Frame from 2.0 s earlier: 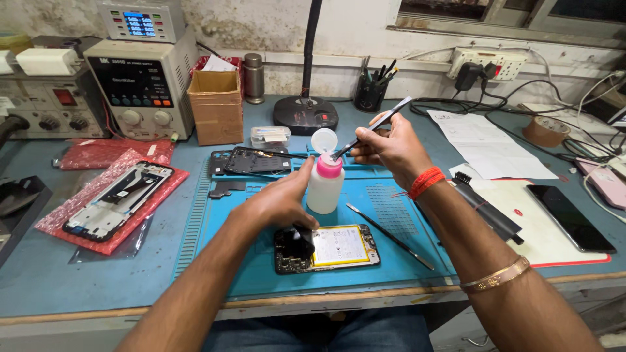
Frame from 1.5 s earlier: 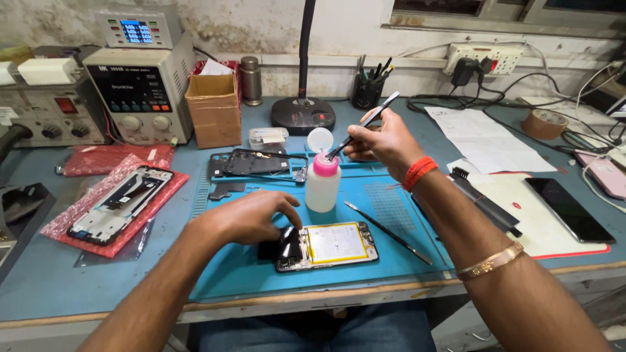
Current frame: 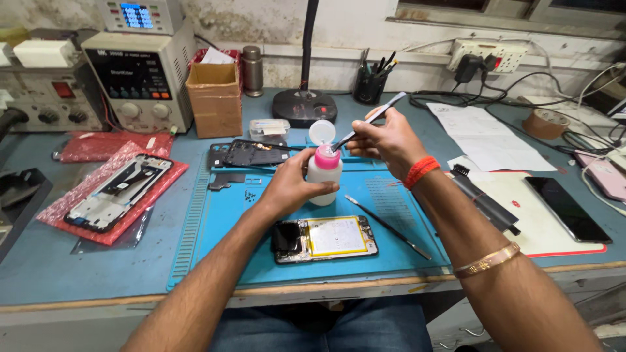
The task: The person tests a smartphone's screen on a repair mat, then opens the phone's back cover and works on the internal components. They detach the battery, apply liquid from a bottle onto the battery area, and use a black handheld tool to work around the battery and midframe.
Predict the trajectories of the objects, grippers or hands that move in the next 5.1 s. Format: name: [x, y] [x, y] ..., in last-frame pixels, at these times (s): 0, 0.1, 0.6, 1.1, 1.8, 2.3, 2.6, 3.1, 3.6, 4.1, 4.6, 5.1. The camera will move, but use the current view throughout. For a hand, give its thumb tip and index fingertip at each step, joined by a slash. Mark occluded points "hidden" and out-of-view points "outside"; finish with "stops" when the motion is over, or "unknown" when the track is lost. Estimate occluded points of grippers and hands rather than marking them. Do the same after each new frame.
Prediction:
black flat-tipped pry tool: [368, 121] [367, 124] [370, 126] [368, 143] [364, 202] [354, 199] [348, 204] [325, 213] [361, 213] [390, 175] [368, 113] [362, 131]
opened smartphone with yellow-edged battery: [325, 239] [325, 239] [325, 239] [325, 234] [319, 232] stops
left hand: [338, 190]/[328, 157] [336, 189]/[326, 157] [331, 191]/[319, 160] [307, 251]/[304, 182] [287, 259]/[296, 206] [287, 260]/[292, 209] [287, 259]/[291, 210] [286, 259]/[291, 212] stops
right hand: [357, 123]/[368, 120] [355, 124]/[365, 123] [358, 124]/[365, 127] [366, 139]/[366, 143] [360, 203]/[362, 200] [348, 212]/[349, 201] [339, 222]/[342, 205] [316, 229]/[321, 216] [352, 229]/[357, 218] [374, 193]/[381, 181] [356, 114]/[368, 110] [357, 125]/[360, 129]

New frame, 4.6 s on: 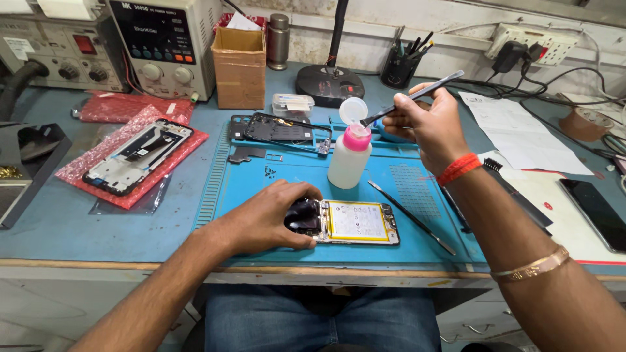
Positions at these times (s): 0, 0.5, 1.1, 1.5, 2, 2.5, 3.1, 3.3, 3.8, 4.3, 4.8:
black flat-tipped pry tool: [412, 97] [401, 116] [407, 195] [402, 191] [381, 206] [356, 212] [403, 219] [416, 218] [388, 216] [429, 136] [410, 93]
right hand: [398, 96]/[411, 94] [397, 109]/[398, 115] [403, 195]/[406, 193] [393, 203]/[395, 193] [368, 223]/[373, 210] [345, 228]/[348, 214] [392, 236]/[394, 225] [402, 234]/[403, 222] [374, 232]/[376, 221] [404, 148]/[416, 136] [397, 93]/[407, 90]

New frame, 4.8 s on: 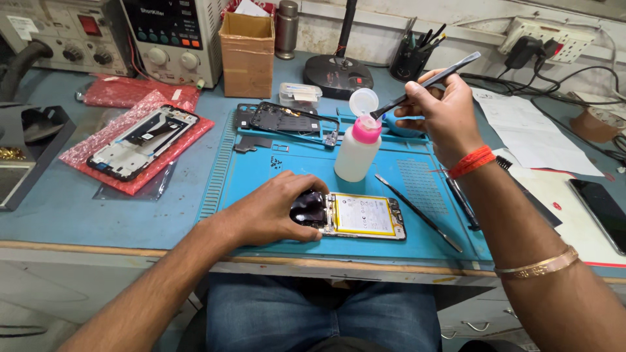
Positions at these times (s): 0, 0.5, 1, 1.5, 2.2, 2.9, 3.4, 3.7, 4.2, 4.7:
black flat-tipped pry tool: [424, 85] [413, 111] [416, 181] [411, 192] [402, 201] [391, 208] [407, 209] [372, 206] [415, 205] [450, 97]
right hand: [411, 85]/[422, 82] [410, 102]/[411, 109] [412, 183]/[413, 178] [397, 210]/[402, 197] [390, 220]/[391, 209] [379, 224]/[381, 213] [393, 226]/[395, 214] [358, 223]/[361, 206] [399, 222]/[402, 211] [440, 93]/[446, 92]

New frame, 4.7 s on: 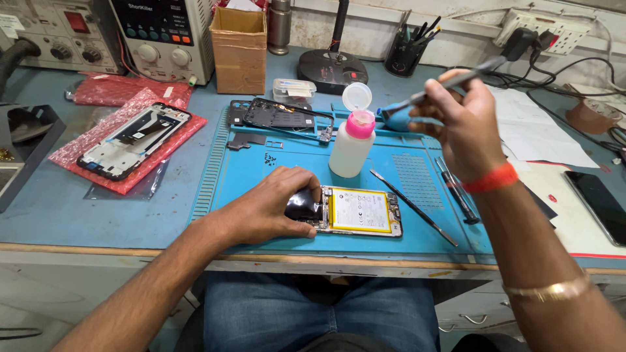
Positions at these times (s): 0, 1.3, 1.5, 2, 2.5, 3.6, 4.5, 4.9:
black flat-tipped pry tool: [442, 88] [378, 156] [373, 152] [360, 155] [368, 161] [421, 127] [409, 103] [407, 147]
right hand: [432, 84]/[438, 83] [373, 156]/[372, 154] [365, 158]/[364, 150] [348, 173]/[354, 161] [358, 176]/[362, 163] [401, 141]/[410, 129] [403, 95]/[407, 100] [399, 153]/[401, 149]

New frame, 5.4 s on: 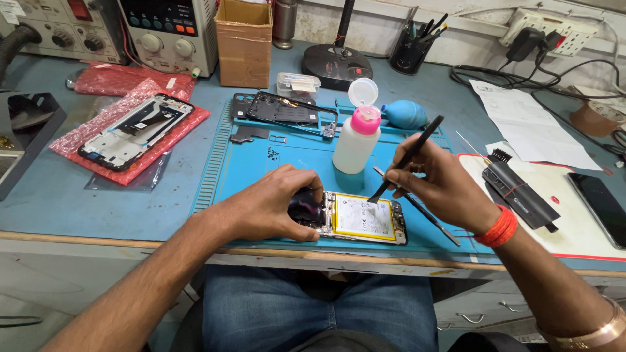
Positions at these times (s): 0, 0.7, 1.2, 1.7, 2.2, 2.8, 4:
black flat-tipped pry tool: [407, 158] [407, 162] [409, 164] [372, 161] [397, 176] [390, 168] [367, 160]
right hand: [391, 176]/[397, 165] [392, 180]/[401, 168] [394, 182]/[403, 171] [359, 179]/[364, 164] [385, 191]/[389, 178] [375, 182]/[382, 173] [353, 179]/[358, 162]

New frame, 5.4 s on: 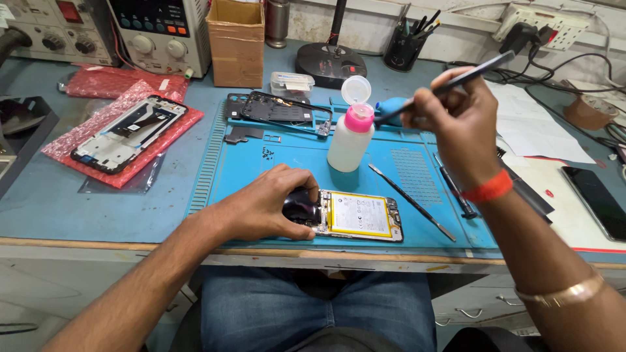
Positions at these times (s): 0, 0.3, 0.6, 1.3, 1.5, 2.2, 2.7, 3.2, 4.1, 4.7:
black flat-tipped pry tool: [442, 89] [421, 71] [411, 84] [422, 136] [417, 140] [410, 149] [404, 159] [409, 158] [356, 155] [416, 150]
right hand: [422, 93]/[436, 86] [405, 70]/[414, 69] [401, 77]/[406, 83] [418, 135]/[417, 134] [410, 146]/[412, 143] [396, 167]/[401, 156] [390, 177]/[398, 163] [396, 176]/[402, 163] [344, 172]/[350, 158] [401, 168]/[409, 156]

